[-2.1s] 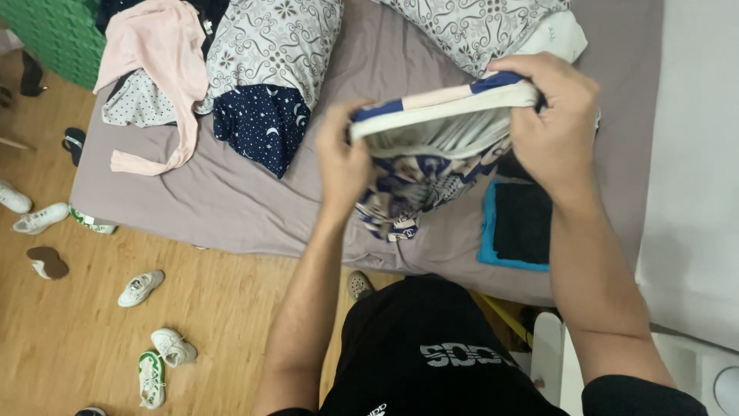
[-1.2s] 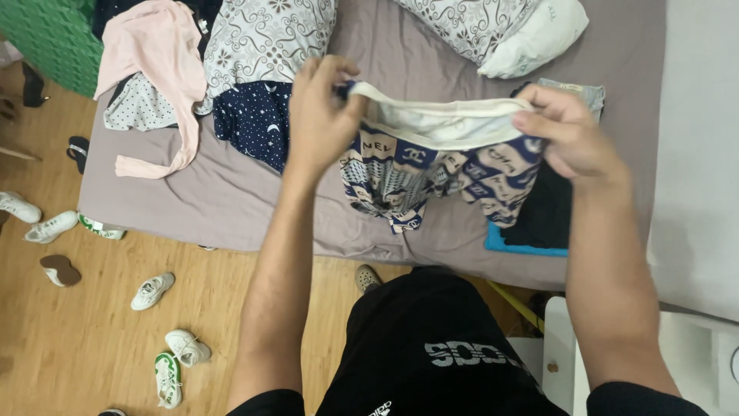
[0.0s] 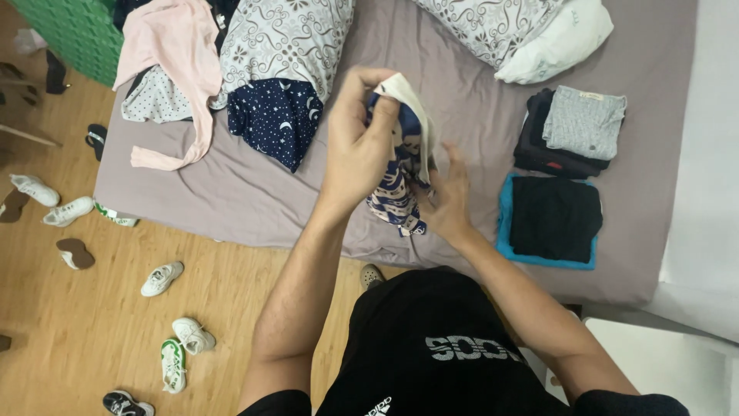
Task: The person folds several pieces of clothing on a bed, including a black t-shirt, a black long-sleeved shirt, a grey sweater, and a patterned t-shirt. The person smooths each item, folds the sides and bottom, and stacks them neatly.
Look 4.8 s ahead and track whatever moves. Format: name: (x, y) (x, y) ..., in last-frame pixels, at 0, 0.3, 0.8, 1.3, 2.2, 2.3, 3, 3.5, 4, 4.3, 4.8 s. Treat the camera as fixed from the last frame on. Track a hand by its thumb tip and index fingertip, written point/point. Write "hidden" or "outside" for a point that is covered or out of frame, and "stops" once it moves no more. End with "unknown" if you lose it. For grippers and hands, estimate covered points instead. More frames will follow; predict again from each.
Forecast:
navy and cream checkered t-shirt: (401, 162) (393, 162) (406, 159) (415, 175) (454, 147) (447, 155) (423, 176) (412, 151) (415, 149) (417, 151) (420, 160)
left hand: (393, 92)/(397, 81) (316, 92)/(298, 84) (287, 91)/(284, 85) (321, 109)/(317, 106) (304, 36)/(308, 77) (297, 49)/(283, 78) (255, 13)/(260, 28) (359, 35)/(359, 39) (378, 65)/(376, 66) (382, 107)/(375, 87) (345, 134)/(343, 136)
right hand: (414, 186)/(429, 155) (460, 180)/(478, 157) (554, 118)/(575, 86) (560, 118)/(556, 126) unknown

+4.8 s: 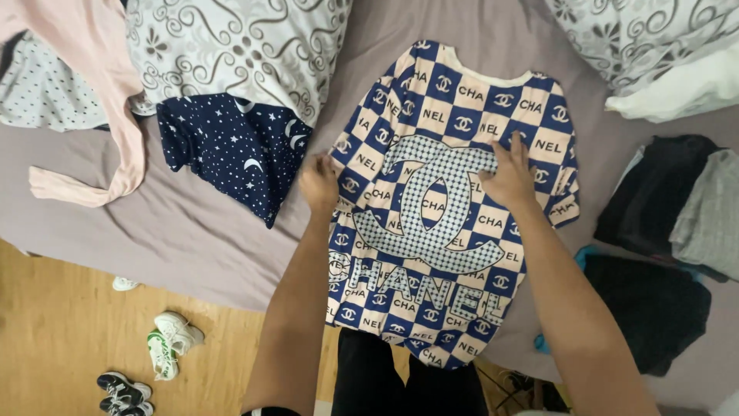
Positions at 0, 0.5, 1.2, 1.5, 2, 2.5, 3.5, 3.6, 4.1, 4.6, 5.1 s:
navy and cream checkered t-shirt: (439, 208) (421, 187) (447, 193) (452, 196) (453, 199) (443, 208) (471, 199) (473, 200) (480, 197) (484, 197) (487, 196)
left hand: (327, 156)/(325, 156) (299, 86)/(302, 81) (354, 228)/(339, 210) (347, 248)/(338, 236) (336, 273)/(324, 261) (387, 327)/(383, 300) (424, 182)/(415, 139) (442, 192)/(436, 147) (439, 87)/(436, 77) unknown
right hand: (480, 174)/(493, 142) (349, 117)/(350, 90) (441, 150)/(431, 127) (424, 156)/(418, 128) (370, 221)/(353, 215) (399, 229)/(393, 229) (493, 123)/(497, 121) (514, 135)/(524, 122) (524, 159)/(523, 129) (532, 162)/(541, 148) (423, 202)/(422, 176)

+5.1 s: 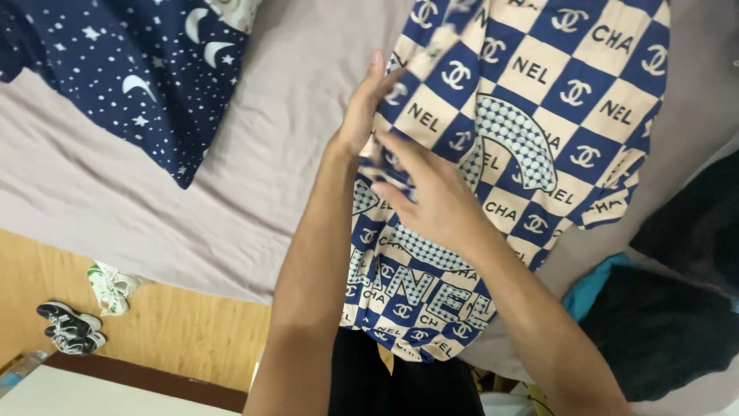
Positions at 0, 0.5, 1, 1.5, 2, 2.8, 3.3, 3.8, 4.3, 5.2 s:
navy and cream checkered t-shirt: (491, 168) (478, 156) (479, 163) (466, 189) (463, 182) (435, 202) (416, 200) (412, 194) (430, 216) (467, 192)
left hand: (383, 59)/(421, 63) (367, 120)/(353, 97) (347, 226)/(335, 201) (312, 252)/(310, 251) (308, 301)/(297, 274) (420, 376)/(432, 357) (403, 354)/(415, 350) (404, 352)/(415, 347) (483, 285)/(496, 270) (565, 141)/(552, 107)
right hand: (391, 167)/(393, 126) (411, 122)/(416, 76) (387, 230)/(395, 198) (400, 252)/(398, 256) (359, 308)/(369, 314) (447, 360)/(442, 352) (413, 373)/(409, 366) (406, 345)/(407, 344) (522, 280)/(537, 272) outside

